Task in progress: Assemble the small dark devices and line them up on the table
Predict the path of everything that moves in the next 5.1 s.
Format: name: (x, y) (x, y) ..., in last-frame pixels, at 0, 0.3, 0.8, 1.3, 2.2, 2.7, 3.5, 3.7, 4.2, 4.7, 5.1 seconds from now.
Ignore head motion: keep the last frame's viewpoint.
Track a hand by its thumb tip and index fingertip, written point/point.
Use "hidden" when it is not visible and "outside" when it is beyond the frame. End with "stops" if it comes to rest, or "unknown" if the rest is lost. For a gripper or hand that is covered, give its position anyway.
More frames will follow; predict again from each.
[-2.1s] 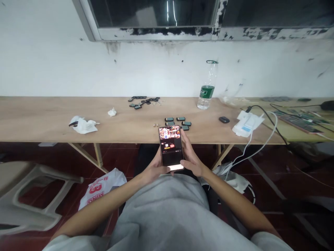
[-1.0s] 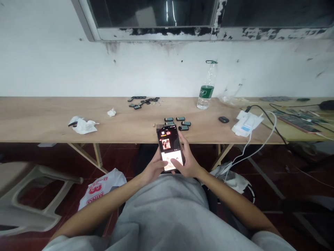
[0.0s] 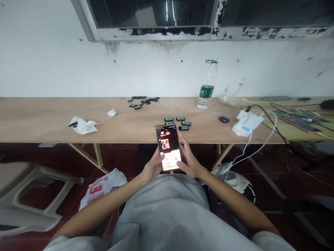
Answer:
left hand: (166, 154)/(169, 140) (172, 164)/(170, 141) (166, 156)/(168, 140) (169, 159)/(168, 141) (166, 154)/(167, 140) (166, 153)/(169, 142) (167, 163)/(168, 141) (168, 157)/(168, 142) (168, 154)/(168, 145) stops

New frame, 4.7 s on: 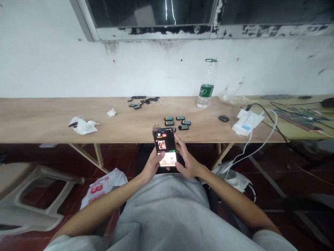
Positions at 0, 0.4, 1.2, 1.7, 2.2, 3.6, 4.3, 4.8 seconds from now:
left hand: (166, 152)/(167, 143) (167, 153)/(168, 143) (166, 152)/(168, 142) (167, 155)/(167, 141) (166, 164)/(167, 140) (167, 160)/(168, 140) (166, 156)/(170, 142) (169, 162)/(172, 145)
right hand: (172, 165)/(176, 134) (173, 164)/(175, 134) (173, 164)/(176, 134) (173, 164)/(176, 133) (173, 162)/(178, 132) (173, 159)/(179, 132) (175, 155)/(178, 134) (176, 153)/(180, 136)

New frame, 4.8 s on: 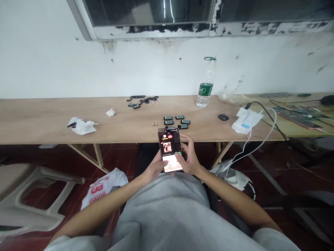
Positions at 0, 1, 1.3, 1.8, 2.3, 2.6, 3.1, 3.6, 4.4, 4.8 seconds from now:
left hand: (169, 162)/(172, 145) (167, 164)/(169, 141) (168, 165)/(172, 144) (168, 165)/(171, 144) (166, 161)/(166, 139) (166, 161)/(169, 140) (170, 165)/(167, 139) (171, 168)/(164, 135) (169, 166)/(167, 137) (167, 164)/(168, 138)
right hand: (176, 153)/(180, 135) (174, 159)/(178, 132) (179, 151)/(178, 133) (180, 152)/(178, 133) (173, 165)/(177, 132) (175, 165)/(176, 132) (175, 159)/(176, 132) (175, 162)/(176, 131) (176, 158)/(176, 131) (175, 159)/(176, 130)

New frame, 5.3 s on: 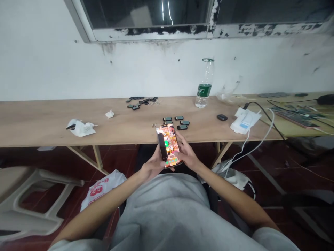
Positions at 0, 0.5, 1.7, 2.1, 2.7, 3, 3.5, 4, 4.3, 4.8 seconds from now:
smartphone: (169, 146) (193, 123) hidden (205, 118) stops
left hand: (166, 165)/(169, 140) (171, 165)/(172, 143) (164, 127)/(167, 124) (165, 124)/(167, 124) (169, 121)/(169, 117) (167, 124)/(168, 121) (164, 124)/(166, 122) (163, 122)/(165, 121) (152, 121)/(152, 120) (154, 127)/(154, 124)
right hand: (174, 152)/(174, 130) (199, 123)/(197, 113) unknown

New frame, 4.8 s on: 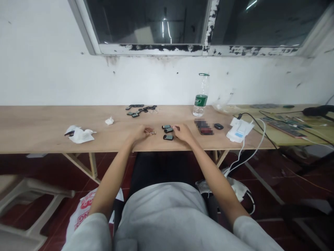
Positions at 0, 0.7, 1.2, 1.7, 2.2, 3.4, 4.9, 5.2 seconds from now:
small dark device with teal face: (182, 130) (182, 130) (183, 130) (185, 129) (173, 127) (170, 129) (180, 131) (180, 131)
left hand: (154, 135)/(154, 131) (157, 134)/(157, 134) (157, 133)/(158, 131) (157, 127)/(158, 128) (166, 131)/(168, 131) (165, 131)/(167, 129) (154, 134)/(156, 133) (154, 135)/(155, 133)
right hand: (174, 127)/(170, 128) (181, 128)/(178, 128) (185, 130)/(185, 131) (184, 130)/(185, 129) (175, 127)/(175, 125) (170, 128)/(171, 126) (178, 127)/(180, 128) (180, 128)/(181, 127)

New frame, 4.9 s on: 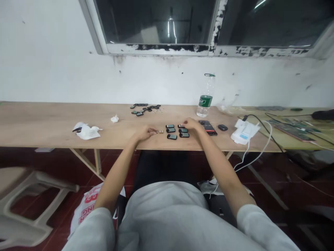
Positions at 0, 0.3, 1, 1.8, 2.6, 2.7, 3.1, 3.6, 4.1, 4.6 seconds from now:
small dark device with teal face: (182, 125) (182, 125) (173, 128) (173, 127) (178, 123) (181, 123) (181, 125) hidden hidden hidden
tiny metal cap: hidden hidden hidden hidden (157, 124) (152, 126) (152, 132) (153, 132) hidden hidden
left hand: (158, 133)/(160, 132) (158, 133)/(159, 132) (169, 132)/(170, 130) (168, 132)/(171, 130) (157, 125)/(158, 125) (154, 127)/(153, 127) (155, 134)/(154, 129) (156, 130)/(155, 128) (163, 129)/(164, 125) (168, 131)/(170, 130)
right hand: (181, 126)/(183, 127) (183, 128)/(185, 127) (174, 127)/(175, 126) (173, 126)/(175, 125) (181, 122)/(181, 120) (183, 121)/(183, 120) (183, 125)/(183, 125) (170, 126)/(173, 126) (167, 123)/(169, 122) (171, 127)/(175, 126)

